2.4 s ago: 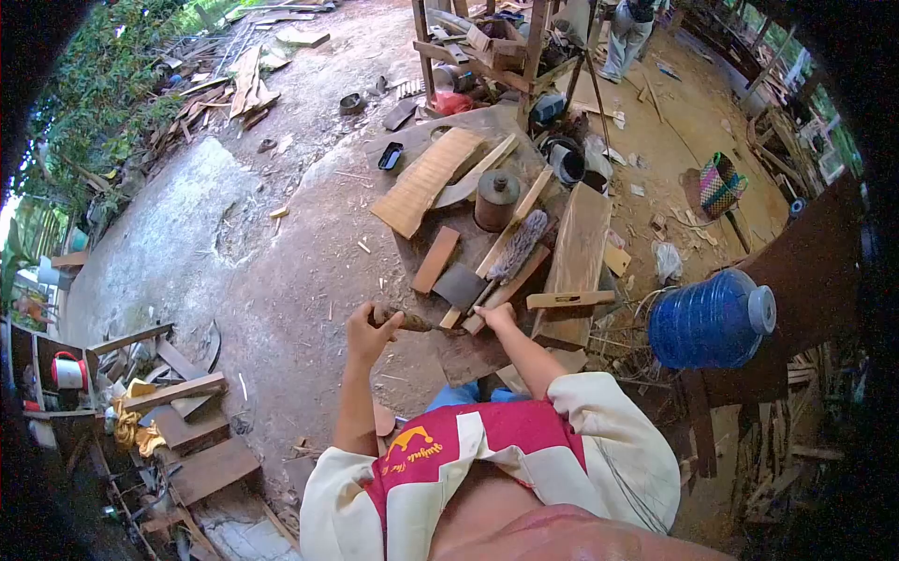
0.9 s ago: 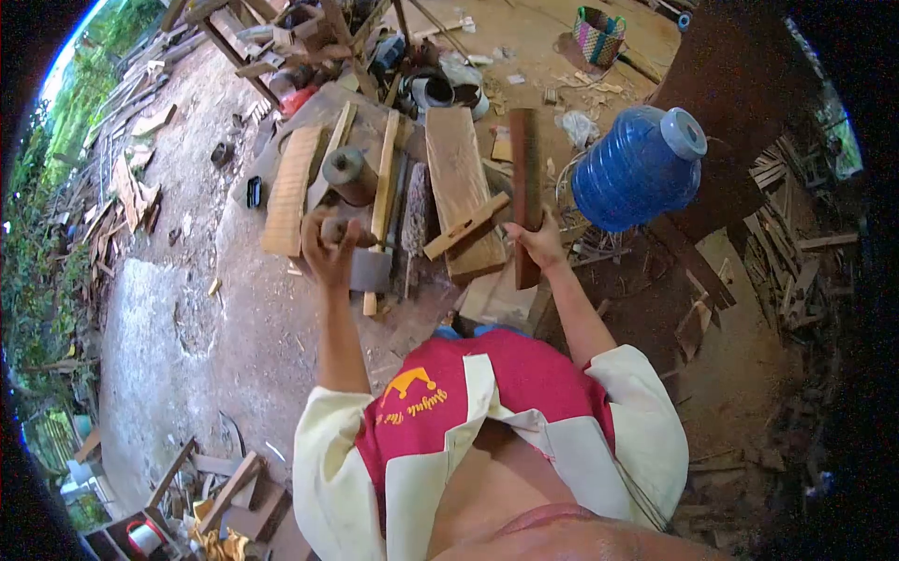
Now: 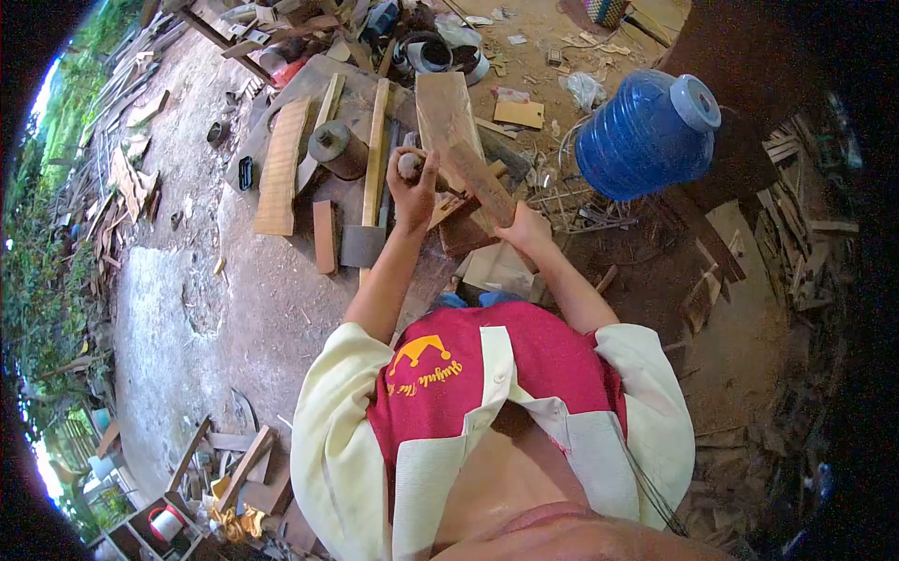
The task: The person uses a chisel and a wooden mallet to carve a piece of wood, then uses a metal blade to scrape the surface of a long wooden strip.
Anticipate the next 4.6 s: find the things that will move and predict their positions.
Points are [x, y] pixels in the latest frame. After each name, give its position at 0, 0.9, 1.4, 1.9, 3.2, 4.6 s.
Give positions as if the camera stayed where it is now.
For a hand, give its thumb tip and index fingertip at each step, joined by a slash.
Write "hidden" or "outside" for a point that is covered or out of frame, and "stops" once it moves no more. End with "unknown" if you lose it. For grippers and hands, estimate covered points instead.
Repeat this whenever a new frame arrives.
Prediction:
wooden-handled chisel: [426, 174] [422, 224] [408, 218] [405, 238] [416, 178] [456, 174]
long dark wooden mallet bar: [489, 194] [492, 198] [509, 209] [493, 210] [494, 210] [493, 166]
left hand: [434, 152]/[422, 157] [432, 233]/[425, 212] [424, 207]/[425, 210] [409, 214]/[416, 226] [435, 171]/[424, 170] [477, 180]/[466, 175]
right hand: [496, 230]/[515, 212] [494, 229]/[510, 213] [507, 244]/[526, 222] [499, 246]/[510, 224] [503, 247]/[509, 232] [531, 219]/[547, 177]

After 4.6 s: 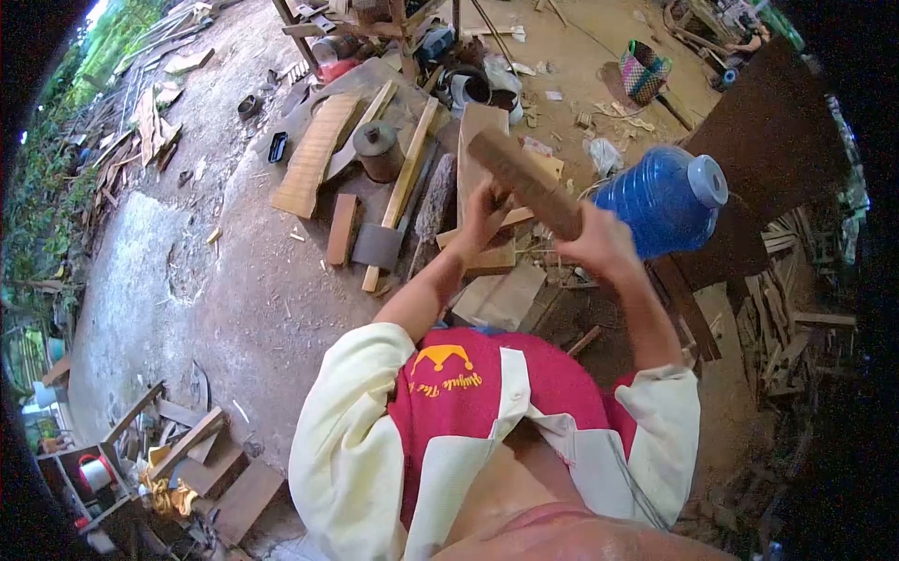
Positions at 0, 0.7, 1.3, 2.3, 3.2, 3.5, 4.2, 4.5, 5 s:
wooden-handled chisel: [494, 196] [507, 193] [514, 202] [447, 235] [455, 229] [436, 239] [429, 231] [427, 234] [429, 208]
long dark wooden mallet bar: [537, 194] [587, 159] [594, 206] [526, 239] [537, 228] [529, 227] [516, 219] [521, 224] [519, 215]
slotted wooden workpiece: [492, 224] [492, 224] [492, 224] [448, 200] [495, 211] [484, 220] [481, 220] [493, 217] [504, 220]
left hand: [511, 206]/[504, 199] [516, 205]/[514, 190] [514, 186]/[517, 188] [447, 250]/[444, 224] [466, 237]/[470, 224] [454, 217]/[462, 225] [450, 227]/[444, 228] [458, 214]/[456, 227] [450, 205]/[437, 214]
right hand: [560, 245]/[579, 214] [584, 201]/[610, 181] [592, 239]/[617, 222] [521, 266]/[535, 254] [528, 255]/[545, 245] [521, 256]/[544, 244] [511, 247]/[532, 237] [520, 251]/[539, 239] [518, 246]/[541, 234]

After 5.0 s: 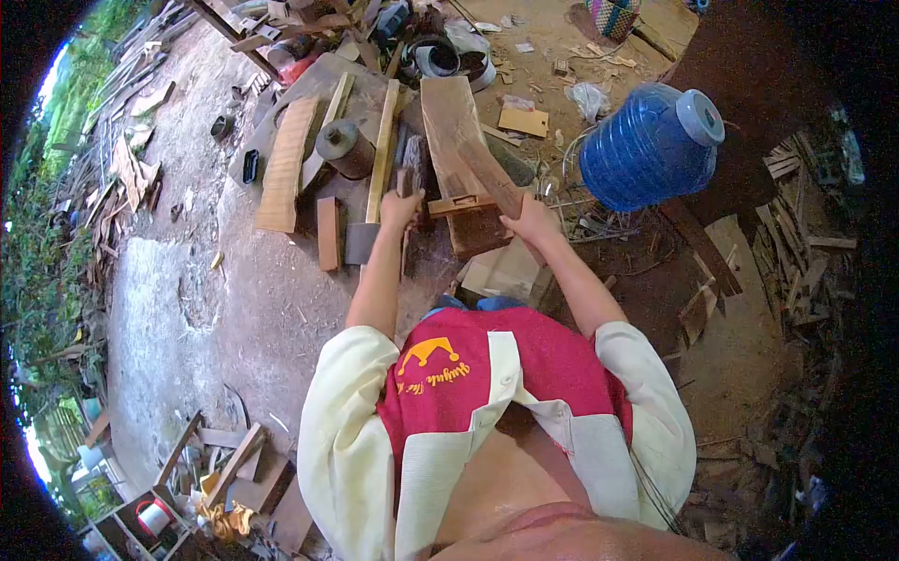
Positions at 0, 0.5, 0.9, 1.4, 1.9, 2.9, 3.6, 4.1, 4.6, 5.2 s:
wooden-handled chisel: [405, 199] [429, 165] [447, 167] [456, 163] [470, 161] [491, 167] [482, 164] [509, 169] [495, 166] [514, 174]
long dark wooden mallet bar: [500, 187] [499, 190] [501, 190] [503, 190] [543, 102] [613, 105] [575, 164] [600, 141] [585, 165] [523, 218]
left hand: [426, 192]/[415, 203] [445, 150]/[439, 157] [472, 157]/[466, 165] [483, 159]/[478, 162] [486, 162]/[476, 165] [507, 173]/[501, 161] [497, 169]/[482, 172] [516, 177]/[512, 171] [504, 172]/[501, 159] [519, 161]/[506, 168]

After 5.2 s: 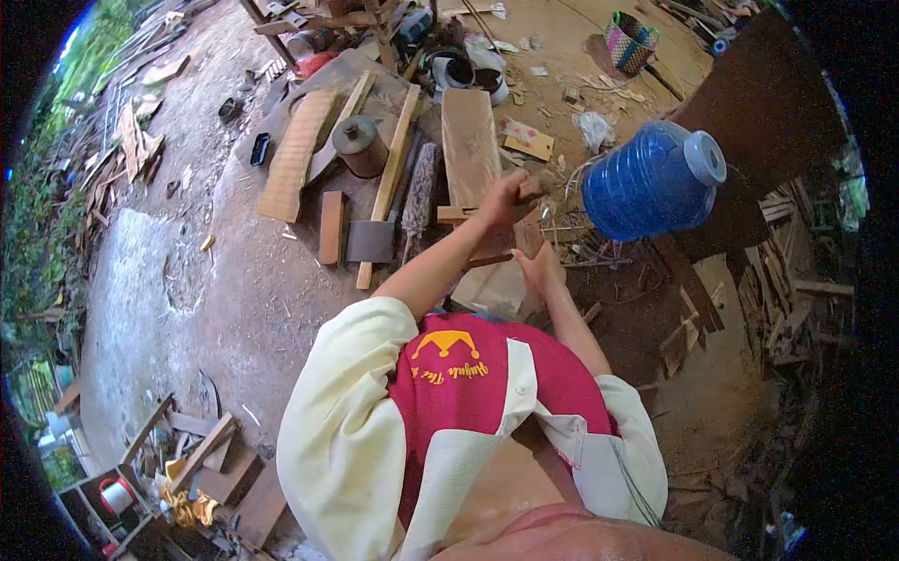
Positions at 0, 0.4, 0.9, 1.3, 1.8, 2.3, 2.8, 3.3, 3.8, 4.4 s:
wooden-handled chisel: [531, 191] [549, 213] [544, 217] [466, 171] [473, 173] [473, 172] [475, 171] [498, 171] stops
left hand: [537, 179]/[524, 185] [550, 207]/[545, 210] [550, 214]/[544, 217] [492, 161]/[480, 166] [492, 173]/[479, 166] [492, 173]/[483, 164] [495, 174]/[490, 161] [513, 183]/[511, 160] [508, 173]/[504, 164] [509, 180]/[508, 161]

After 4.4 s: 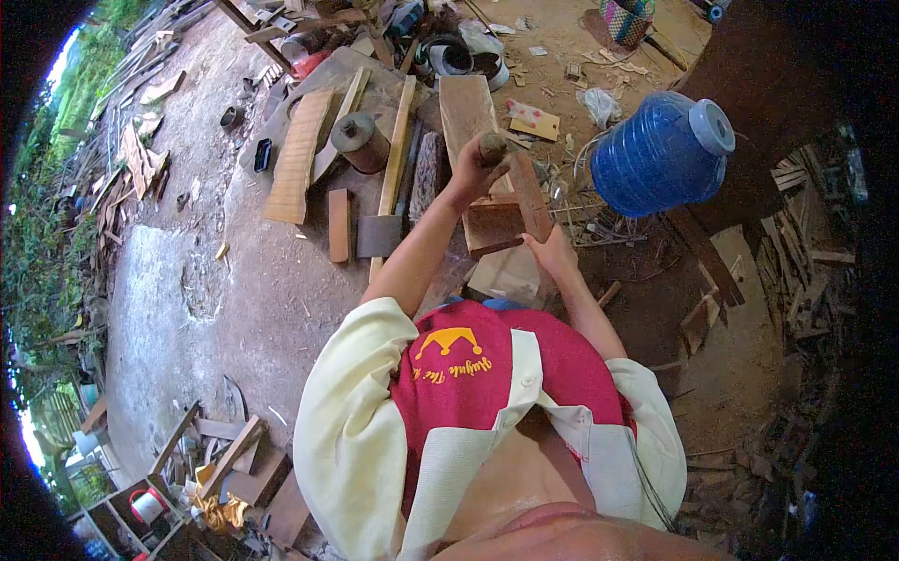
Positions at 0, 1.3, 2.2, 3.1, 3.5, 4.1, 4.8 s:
wooden-handled chisel: [490, 157] [494, 145] [500, 157] [505, 151] [508, 146] [502, 134] [476, 135]
long dark wooden mallet bar: [532, 206] [554, 182] [538, 154] [555, 185] [531, 209] [528, 201] [528, 198]
left hand: [509, 164]/[506, 145] [511, 150]/[502, 131] [523, 161]/[518, 135] [525, 167]/[518, 132] [528, 160]/[520, 130] [520, 136]/[517, 115] [492, 131]/[475, 114]
right hand: [526, 238]/[552, 232] [545, 215]/[561, 206] [559, 174]/[565, 159] [555, 189]/[559, 197] [528, 230]/[548, 222] [526, 230]/[551, 229] [526, 229]/[543, 220]

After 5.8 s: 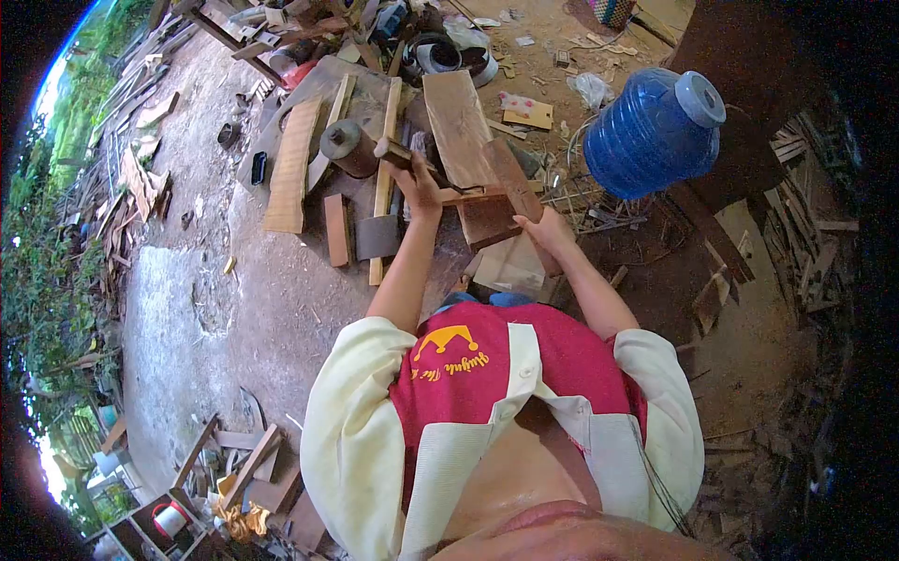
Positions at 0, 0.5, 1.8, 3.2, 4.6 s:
wooden-handled chisel: [412, 163] [439, 148] [436, 160] [424, 187] [316, 273]
long dark wooden mallet bar: [520, 194] [518, 191] [477, 145] [513, 187] [427, 186]
slotted wooden workpiece: [478, 192] [478, 192] [478, 192] [467, 196] [313, 238]
left hand: [415, 155]/[392, 148] [459, 145]/[434, 135] [452, 152]/[434, 144] [439, 193]/[425, 179] [328, 263]/[324, 270]
right hand: [517, 219]/[535, 212] [519, 220]/[540, 213] [501, 183]/[523, 159] [514, 207]/[533, 208] [419, 188]/[437, 190]

